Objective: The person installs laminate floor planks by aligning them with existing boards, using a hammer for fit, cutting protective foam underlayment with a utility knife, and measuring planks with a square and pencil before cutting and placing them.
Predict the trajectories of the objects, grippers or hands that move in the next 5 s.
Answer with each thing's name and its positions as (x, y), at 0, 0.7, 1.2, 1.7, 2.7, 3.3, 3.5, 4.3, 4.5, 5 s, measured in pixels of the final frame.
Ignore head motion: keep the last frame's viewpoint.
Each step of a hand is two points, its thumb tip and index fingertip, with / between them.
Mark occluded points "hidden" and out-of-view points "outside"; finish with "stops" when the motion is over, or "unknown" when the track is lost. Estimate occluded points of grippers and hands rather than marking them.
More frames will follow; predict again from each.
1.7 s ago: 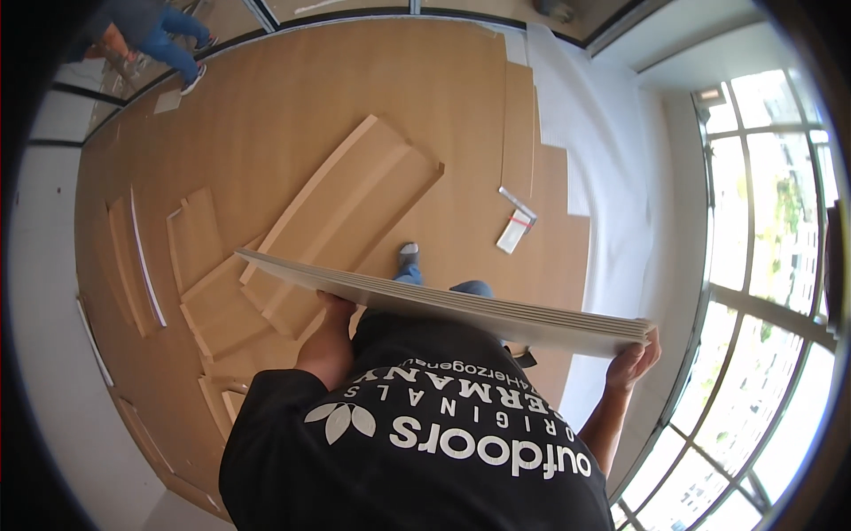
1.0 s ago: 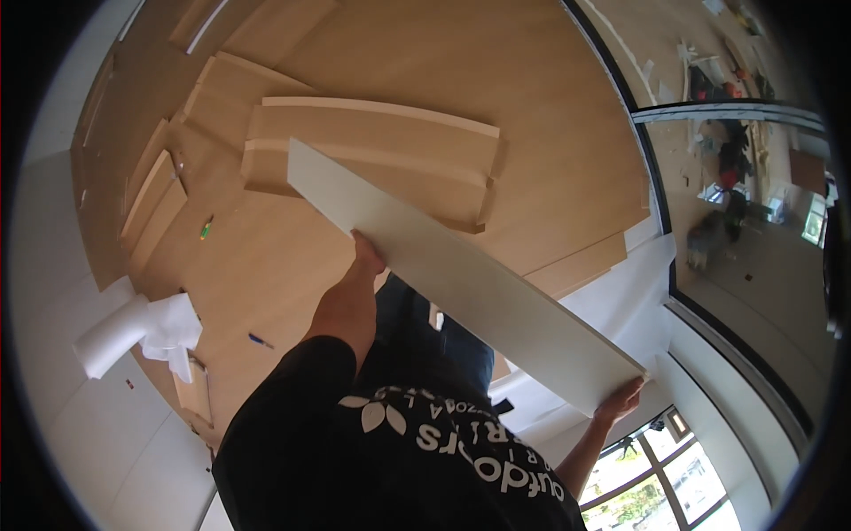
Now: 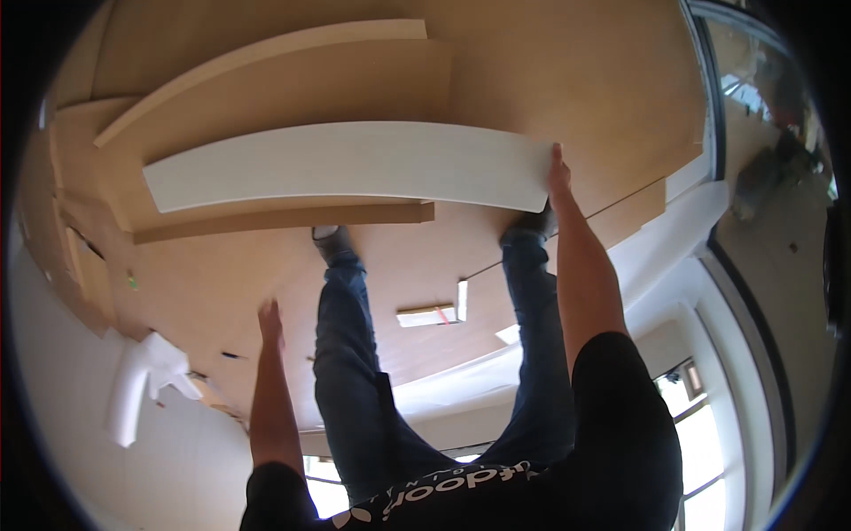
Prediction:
stack of laminate planks, pale backing up: (352, 159) (285, 182) stops
left hand: (282, 294)/(281, 295) (446, 475)/(425, 472) unknown
right hand: (567, 147)/(559, 159) (588, 421)/(586, 400) (713, 427)/(693, 424) (802, 387)/(789, 407) unknown

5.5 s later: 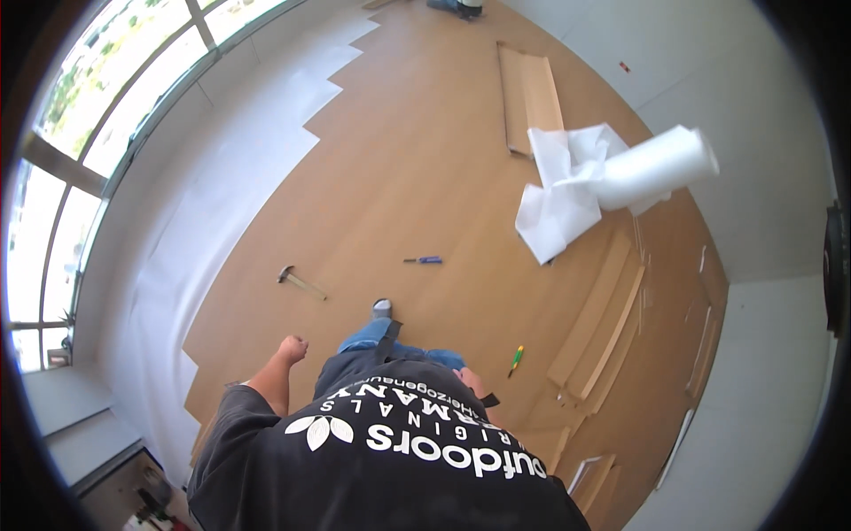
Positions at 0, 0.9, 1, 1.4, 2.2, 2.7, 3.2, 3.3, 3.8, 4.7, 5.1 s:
blue utility knife: (425, 260) (425, 260) (425, 260) (423, 263) (414, 273) hidden hidden hidden (200, 441) (196, 518) outside
left hand: (309, 344)/(309, 349) (504, 378)/(510, 377) (496, 365)/(501, 361) (471, 363)/(472, 358) (397, 397)/(396, 391) unknown
right hand: (452, 373)/(457, 377) (509, 290)/(517, 288) (487, 273)/(492, 270) (430, 262)/(431, 256) (419, 277)/(428, 270) (369, 299)/(379, 286) (240, 381)/(244, 369) (227, 408)/(231, 397) (204, 446)/(205, 436) (196, 519)/(194, 512) outside

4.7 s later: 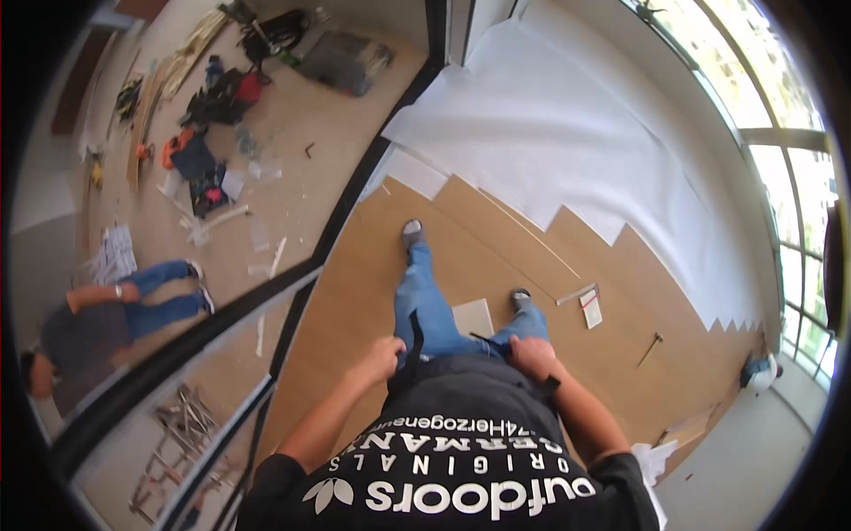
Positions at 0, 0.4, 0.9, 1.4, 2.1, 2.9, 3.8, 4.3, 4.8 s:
blue utility knife: (496, 345) (476, 359) (446, 376) (515, 294) hidden hidden hidden hidden hidden
white foam underlayment sheet: (572, 153) (572, 153) (572, 153) (572, 153) (480, 128) (496, 105) (503, 110) stops
left hand: (393, 350)/(399, 347) (344, 329)/(351, 332) (380, 267)/(382, 273) (401, 162)/(404, 161) (410, 103)/(404, 97) (447, 112)/(447, 110) (467, 96)/(465, 82) (474, 93)/(471, 83) (463, 105)/(466, 92)
right hand: (507, 356)/(516, 346) (463, 380)/(470, 384) (449, 366)/(446, 368) (509, 297)/(512, 302) (514, 275)/(521, 278) (486, 167)/(498, 159) unknown

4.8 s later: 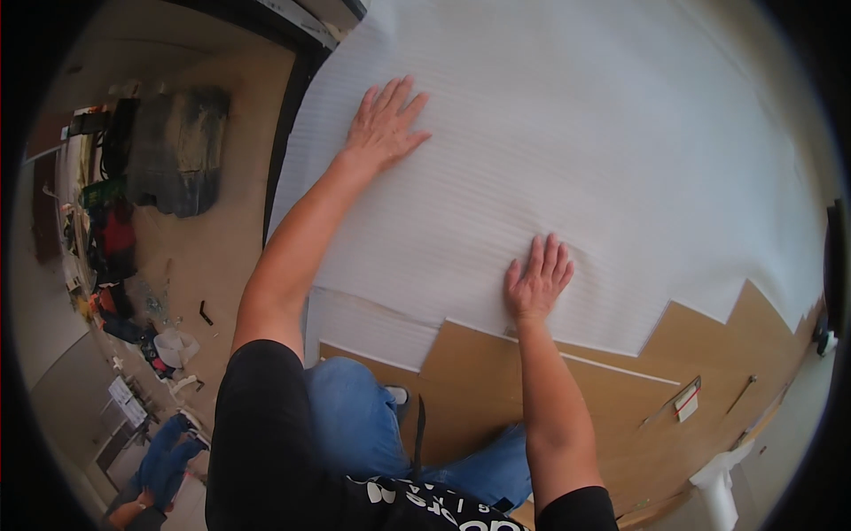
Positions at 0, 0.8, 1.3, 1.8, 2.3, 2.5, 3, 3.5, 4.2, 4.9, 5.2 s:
wood-tone laminate plank: (512, 378) (512, 378) (512, 378) (512, 378) (512, 378) (512, 378) (558, 411) (564, 414) (652, 452) (573, 330) (509, 327)
white foam underlayment sheet: (565, 173) (524, 200) (570, 196) (577, 189) (560, 189) (554, 188) (595, 123) stops
left hand: (425, 123)/(421, 87) (384, 257)/(387, 225) (409, 290)/(413, 260) (406, 295)/(419, 269) (405, 296)/(416, 272) (403, 301)/(414, 277) (419, 339)/(418, 317) (443, 374)/(440, 371) (417, 426)/(417, 406) (423, 387)/(443, 342) (402, 305)/(420, 303)
right hand: (519, 263)/(539, 239) (520, 255)/(543, 232) (507, 360)/(529, 338) (517, 339)/(522, 328) (530, 323)/(525, 315) (528, 323)/(525, 317) (512, 422)/(515, 412) (573, 406)/(561, 387) (653, 524)/(672, 496) (622, 418)/(631, 434) (606, 345)/(612, 353)

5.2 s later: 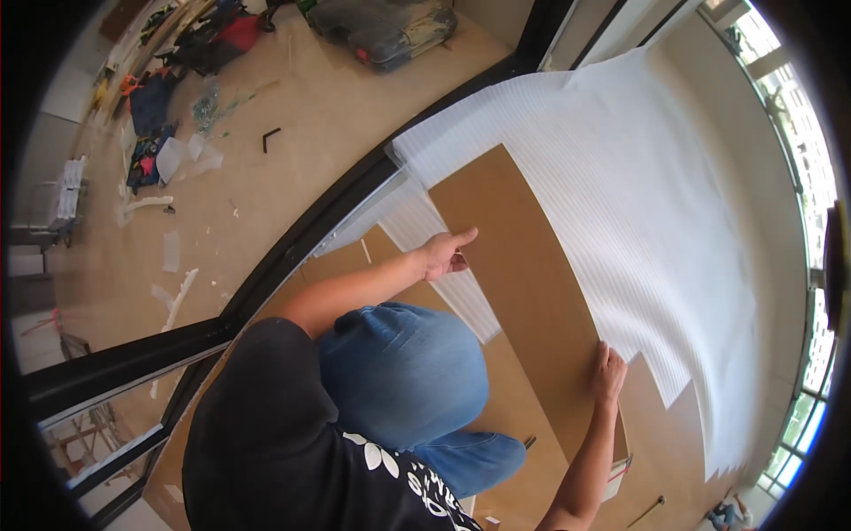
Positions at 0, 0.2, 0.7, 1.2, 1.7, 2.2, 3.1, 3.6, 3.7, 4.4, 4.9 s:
blue utility knife: (528, 442) (528, 442) (528, 442) (528, 442) (530, 434) (519, 446) (517, 442) (591, 382) (595, 343) (484, 169) (481, 146)
wood-tone laminate plank: (539, 295) (533, 254) (521, 248) (525, 245) (552, 247) stops
white foam underlayment sheet: (632, 212) (632, 212) (632, 212) (632, 212) (632, 212) (632, 212) (632, 212) (632, 212) (632, 212) (608, 204) (586, 214)
left hand: (474, 228)/(481, 240) (466, 199)/(469, 216) (449, 201)/(441, 212) (423, 154)/(426, 146) (402, 146)/(403, 125) (396, 184)/(406, 159) (424, 149)/(430, 106) (462, 135)/(451, 119) (473, 119)/(459, 103) (502, 126)/(495, 106) (496, 117)/(490, 108)
right hand: (604, 340)/(600, 360) (600, 288)/(599, 307) (587, 262)/(587, 282) (581, 272)/(583, 284) (540, 434)/(545, 436) (509, 445)/(512, 448) (543, 429)/(540, 424) (605, 367)/(601, 364) (605, 337)/(593, 334) (479, 172)/(484, 174) (476, 150)/(485, 147)

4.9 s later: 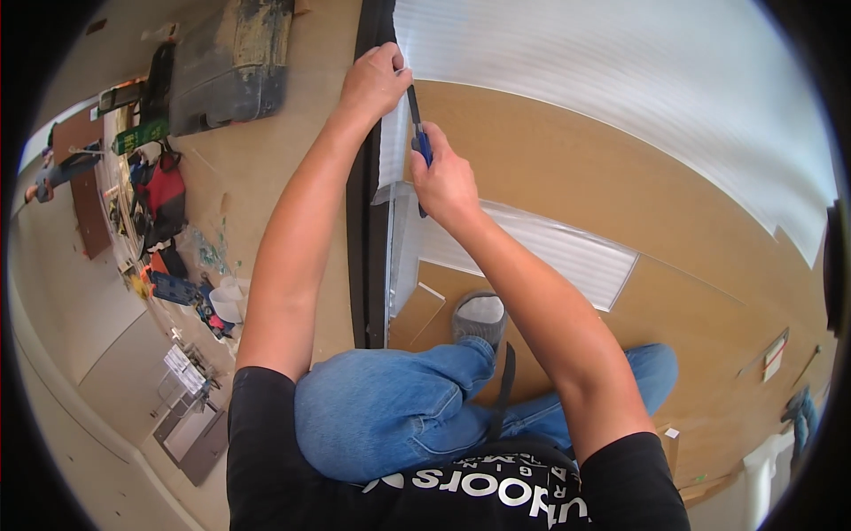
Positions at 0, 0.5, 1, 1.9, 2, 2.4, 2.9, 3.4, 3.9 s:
blue utility knife: (422, 139) (418, 144) (420, 173) (423, 224) (420, 231) (420, 265) (600, 142) (612, 116) (613, 117)
white foam underlayment sheet: (625, 73) (636, 83) (649, 93) (614, 18) (609, 10) (614, 33) (626, 33) (636, 43) (636, 43)
narrow white foam offcut strip: hidden hidden hidden hidden hidden (401, 158) (388, 114) (373, 107) (373, 107)
left hand: (410, 71)/(393, 67) (407, 70)/(394, 65) (413, 71)/(395, 63) (427, 75)/(416, 62) (427, 79)/(416, 64) (412, 82)/(407, 75) (386, 110)/(373, 107) (517, 106)/(520, 73) (525, 92)/(524, 52)
right hand: (420, 154)/(431, 128) (414, 154)/(425, 127) (415, 185)/(423, 155) (433, 231)/(435, 200) (430, 237)/(432, 207) (432, 267)/(431, 237) (601, 157)/(607, 144) (608, 128)/(611, 135) (606, 133)/(612, 140)

